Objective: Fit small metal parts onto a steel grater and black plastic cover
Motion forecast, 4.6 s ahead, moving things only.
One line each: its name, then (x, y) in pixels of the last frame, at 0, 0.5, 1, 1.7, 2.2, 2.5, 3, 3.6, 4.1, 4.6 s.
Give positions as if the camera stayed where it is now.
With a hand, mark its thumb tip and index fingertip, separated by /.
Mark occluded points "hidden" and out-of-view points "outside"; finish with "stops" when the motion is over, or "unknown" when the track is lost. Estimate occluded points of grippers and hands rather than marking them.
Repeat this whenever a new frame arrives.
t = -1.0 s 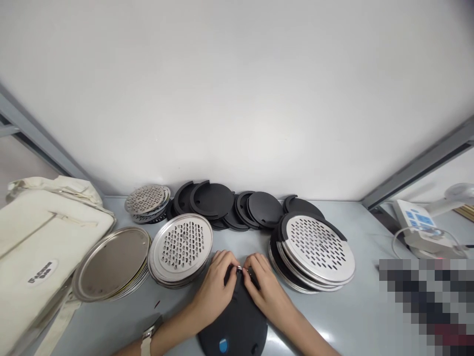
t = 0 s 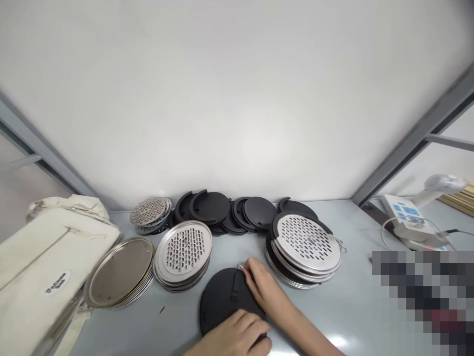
round black plastic cover: (231, 307) (231, 293) (232, 294) stops
small metal wire clip: (241, 267) (252, 275) (266, 283) (264, 280) stops
left hand: (267, 350)/(265, 345) (226, 313)/(235, 318) (251, 278)/(250, 278) (256, 288)/(266, 278) (255, 288)/(264, 281) (254, 288)/(263, 280) (255, 288)/(264, 277) stops
right hand: (248, 269)/(248, 278) (262, 286)/(262, 295) (267, 288)/(272, 301) (262, 284)/(267, 293) stops

